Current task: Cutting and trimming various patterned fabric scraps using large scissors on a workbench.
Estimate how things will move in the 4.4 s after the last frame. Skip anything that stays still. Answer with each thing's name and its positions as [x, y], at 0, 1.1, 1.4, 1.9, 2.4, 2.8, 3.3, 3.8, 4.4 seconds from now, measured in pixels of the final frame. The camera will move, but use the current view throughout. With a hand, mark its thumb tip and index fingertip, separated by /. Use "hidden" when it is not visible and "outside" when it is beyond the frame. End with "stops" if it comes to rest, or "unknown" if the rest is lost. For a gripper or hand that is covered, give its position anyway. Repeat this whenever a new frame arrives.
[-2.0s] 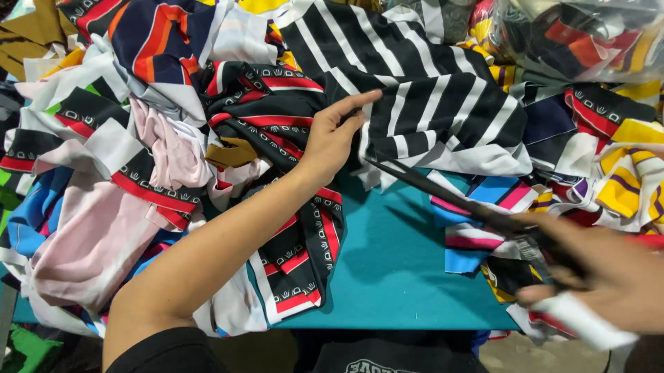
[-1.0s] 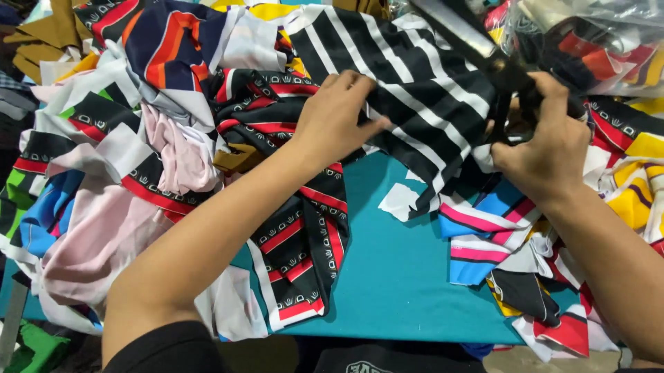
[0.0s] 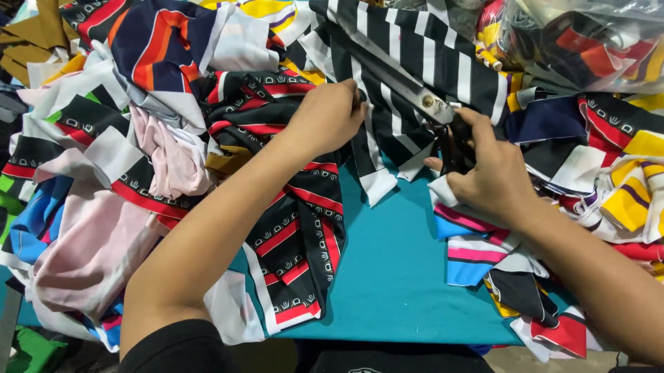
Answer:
large black scissors: [428, 103] [472, 118] [455, 137] [454, 163] [421, 162] [423, 175] [419, 174] [419, 171] [423, 177]
left hand: [362, 105]/[358, 107] [377, 86]/[383, 63] [366, 81]/[365, 52] [363, 85]/[355, 42] [382, 103]/[366, 40] [389, 112]/[377, 50] [390, 114]/[379, 50] [390, 117]/[377, 52] [387, 118]/[379, 57]
right hand: [430, 168]/[456, 111] [489, 178]/[459, 150] [528, 174]/[444, 162] [538, 204]/[479, 180] [457, 218]/[416, 185] [438, 228]/[417, 190] [434, 229]/[417, 193] stops

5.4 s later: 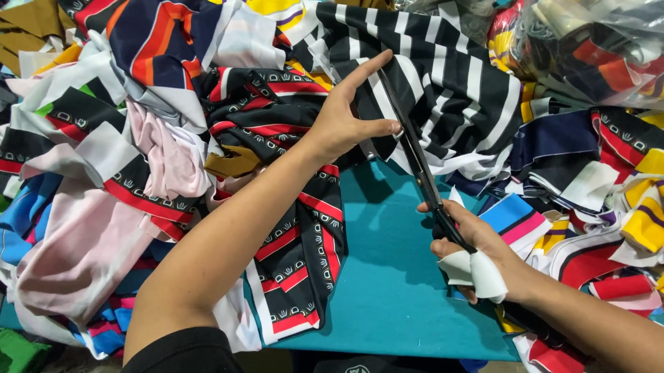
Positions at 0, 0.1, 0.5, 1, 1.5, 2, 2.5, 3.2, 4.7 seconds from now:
left hand: [398, 127]/[387, 56] [399, 128]/[388, 56] [399, 133]/[387, 54] [400, 134]/[386, 57] [393, 108]/[391, 57] [397, 129]/[391, 52] [400, 133]/[390, 51] [402, 134]/[390, 52] [399, 127]/[391, 51]

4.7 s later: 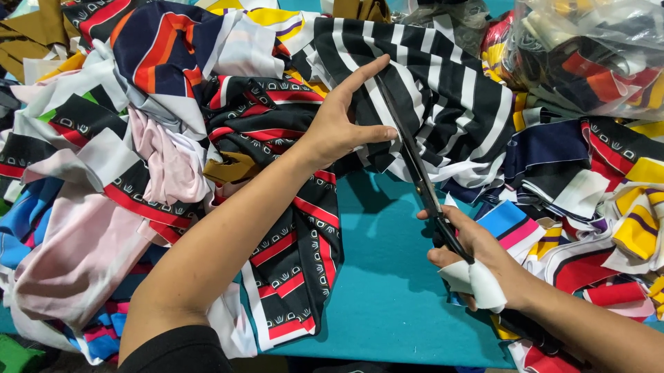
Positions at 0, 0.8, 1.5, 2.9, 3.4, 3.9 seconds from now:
left hand: [394, 134]/[386, 61] [390, 123]/[386, 61] [392, 127]/[384, 59] [384, 108]/[384, 58] [392, 123]/[386, 60] [389, 119]/[387, 61]

